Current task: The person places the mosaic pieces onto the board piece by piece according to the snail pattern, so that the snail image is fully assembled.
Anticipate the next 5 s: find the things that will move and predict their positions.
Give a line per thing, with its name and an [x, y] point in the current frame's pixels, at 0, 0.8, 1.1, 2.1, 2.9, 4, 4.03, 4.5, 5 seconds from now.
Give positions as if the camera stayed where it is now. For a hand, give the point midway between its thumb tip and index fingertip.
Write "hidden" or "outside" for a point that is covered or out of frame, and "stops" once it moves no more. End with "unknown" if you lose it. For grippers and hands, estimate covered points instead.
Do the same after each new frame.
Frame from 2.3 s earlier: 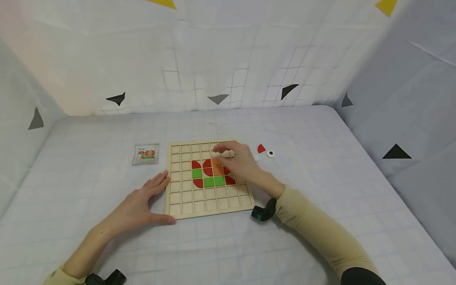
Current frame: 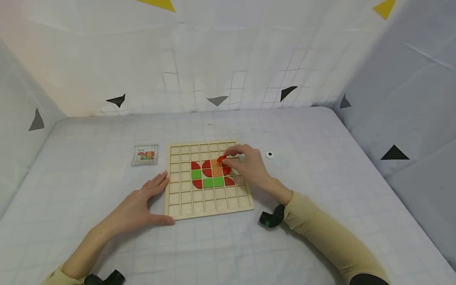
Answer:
red quarter-circle mosaic piece: [222, 159] [186, 166] stops
right hand: [229, 157] [191, 164] [190, 165] [244, 158] [260, 160] [258, 160] stops

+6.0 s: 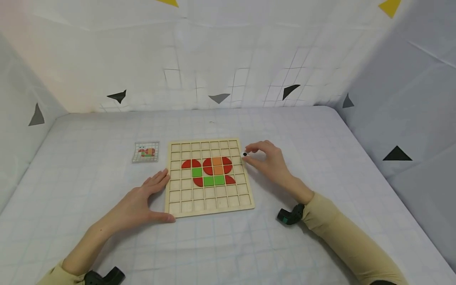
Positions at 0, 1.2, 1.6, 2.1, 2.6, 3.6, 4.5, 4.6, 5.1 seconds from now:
white round eye piece: [245, 154] [197, 153] stops
white round eye piece: hidden [271, 153] [271, 153] [271, 153] [271, 153] [269, 154] [265, 154] [260, 152] [215, 150]
right hand: [249, 155] [199, 152] [199, 152] [209, 151] [260, 152] [275, 155] [270, 154] [265, 152] [220, 148]

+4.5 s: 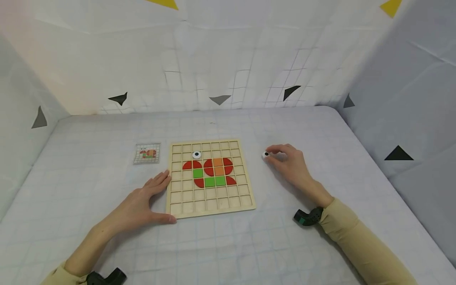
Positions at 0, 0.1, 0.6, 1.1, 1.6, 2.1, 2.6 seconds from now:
white round eye piece: [266, 154] [260, 152] [216, 150] [189, 155] stops
right hand: [270, 154] [266, 152] [220, 149] [192, 153] [189, 154] [202, 154] [263, 163]

